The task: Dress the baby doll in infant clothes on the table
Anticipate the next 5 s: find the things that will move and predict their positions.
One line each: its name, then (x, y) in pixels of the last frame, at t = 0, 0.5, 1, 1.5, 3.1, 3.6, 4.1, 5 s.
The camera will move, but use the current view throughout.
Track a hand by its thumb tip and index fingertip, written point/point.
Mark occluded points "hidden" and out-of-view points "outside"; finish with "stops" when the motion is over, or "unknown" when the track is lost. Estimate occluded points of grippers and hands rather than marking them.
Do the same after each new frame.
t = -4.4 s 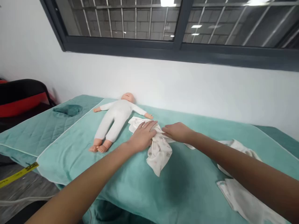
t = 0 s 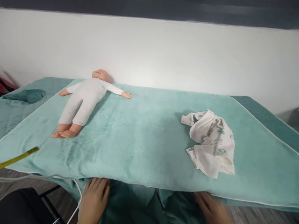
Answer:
white printed baby shirt: (201, 126) (201, 126) (201, 126) (201, 126) (157, 129) (146, 127) (146, 131) (146, 113)
white baby pants with teal print: (216, 149) (216, 149) (215, 151) (213, 152) hidden (243, 146) stops
left hand: (107, 186)/(110, 181) (107, 185)/(110, 183) (143, 172)/(148, 168) (179, 146)/(179, 144) (144, 133)/(140, 126) (139, 124)/(138, 120) (144, 129)/(144, 131) (114, 93)/(132, 86)
right hand: (195, 194)/(193, 200) (210, 183)/(206, 186) (228, 127)/(223, 130) (217, 159)/(209, 155) unknown

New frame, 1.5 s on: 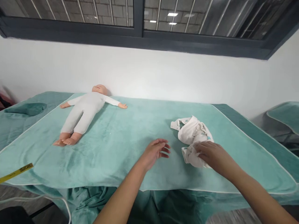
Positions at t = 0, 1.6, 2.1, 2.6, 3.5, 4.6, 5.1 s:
white printed baby shirt: (188, 129) (150, 134) (140, 132) (140, 135) (140, 119) (144, 134) (143, 128)
white baby pants with teal print: (198, 151) hidden (223, 145) stops
left hand: (166, 144)/(168, 143) (138, 135)/(135, 130) (133, 127)/(133, 124) (138, 130)/(138, 133) (116, 104)/(128, 99) (122, 113)/(116, 116) (137, 122)/(137, 119)

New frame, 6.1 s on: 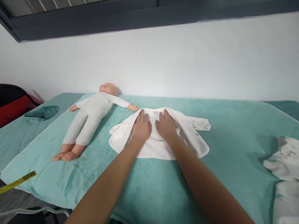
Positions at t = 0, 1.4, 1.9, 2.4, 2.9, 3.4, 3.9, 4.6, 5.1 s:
white printed baby shirt: (156, 133) (153, 135) (147, 136) (143, 137) (145, 136) (146, 136) (147, 134) (146, 138) (149, 137)
left hand: (149, 123)/(148, 116) (149, 127)/(145, 118) (148, 135)/(145, 126) (112, 125)/(115, 124) (116, 125)/(122, 120) (122, 122)/(123, 121) (121, 122)/(120, 119) (119, 122)/(120, 119) (118, 123)/(120, 119)
right hand: (158, 121)/(160, 114) (156, 122)/(159, 115) (152, 130)/(157, 121) (152, 131)/(156, 121) (152, 131)/(155, 121) (142, 129)/(146, 120) (127, 126)/(130, 122) (149, 160)/(150, 144) (199, 124)/(205, 127)

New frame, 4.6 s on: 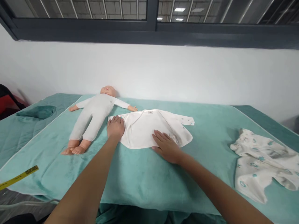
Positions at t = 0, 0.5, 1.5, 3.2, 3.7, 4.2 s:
baby doll with white cloth body: (98, 109) (98, 109) (98, 109) (97, 108) (120, 103) (159, 123)
white printed baby shirt: (150, 129) (151, 129) (152, 128) (139, 125) stops
left hand: (122, 120)/(121, 118) (121, 121)/(122, 118) (121, 121)/(122, 118) (87, 105)/(96, 108) (103, 101)/(109, 97) (152, 119)/(153, 117)
right hand: (152, 149)/(150, 138) (188, 121)/(192, 123) (175, 115)/(175, 111) unknown

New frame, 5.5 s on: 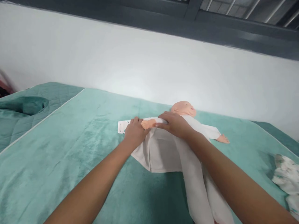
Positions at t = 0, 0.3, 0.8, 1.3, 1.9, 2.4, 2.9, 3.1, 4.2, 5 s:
baby doll with white cloth body: (194, 140) (194, 141) (192, 140) (189, 138) (189, 143) (182, 140) (181, 143) (180, 141) (162, 138) (169, 142)
white printed baby shirt: (159, 149) (157, 149) (156, 148) (169, 151) (198, 156) (192, 154) (184, 149) (186, 149) (194, 148) (199, 148)
left hand: (150, 129)/(147, 128) (141, 118)/(138, 122) (162, 129)/(157, 132) (160, 128)/(157, 133) (193, 128)/(192, 132) (187, 127)/(180, 121) (174, 115)/(172, 113) (181, 112)/(180, 110) (185, 120)/(189, 121) (199, 123)/(200, 123)
right hand: (155, 124)/(159, 124) (153, 125)/(163, 126) (160, 126)/(160, 125) (205, 131)/(202, 142) (205, 145)/(195, 135) (201, 140)/(189, 130) (201, 139)/(189, 129) (201, 139)/(189, 127) (222, 131)/(222, 136) (226, 141)/(216, 128)

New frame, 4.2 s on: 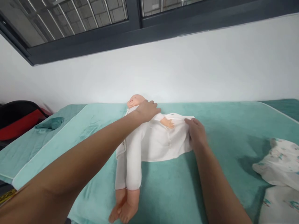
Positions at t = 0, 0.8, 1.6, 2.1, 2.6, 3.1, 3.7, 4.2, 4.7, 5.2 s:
baby doll with white cloth body: (133, 134) (141, 137) (141, 140) stops
white printed baby shirt: (159, 140) (158, 139) (143, 131) (139, 133) (142, 132) (146, 130) (143, 130) (140, 132) (139, 133) (138, 133)
left hand: (149, 115)/(156, 116) (163, 116)/(166, 115) (135, 134)/(135, 126) (111, 143)/(108, 131) (108, 130)/(112, 122) (103, 127)/(107, 124) (101, 138)/(102, 133) stops
right hand: (184, 120)/(187, 125) (164, 129)/(163, 118) (148, 153)/(151, 144) (156, 156)/(156, 156) (169, 144)/(170, 136) (173, 128)/(173, 123) (158, 146)/(158, 142) (151, 154)/(149, 145) (156, 157)/(148, 147) (141, 147)/(141, 147)

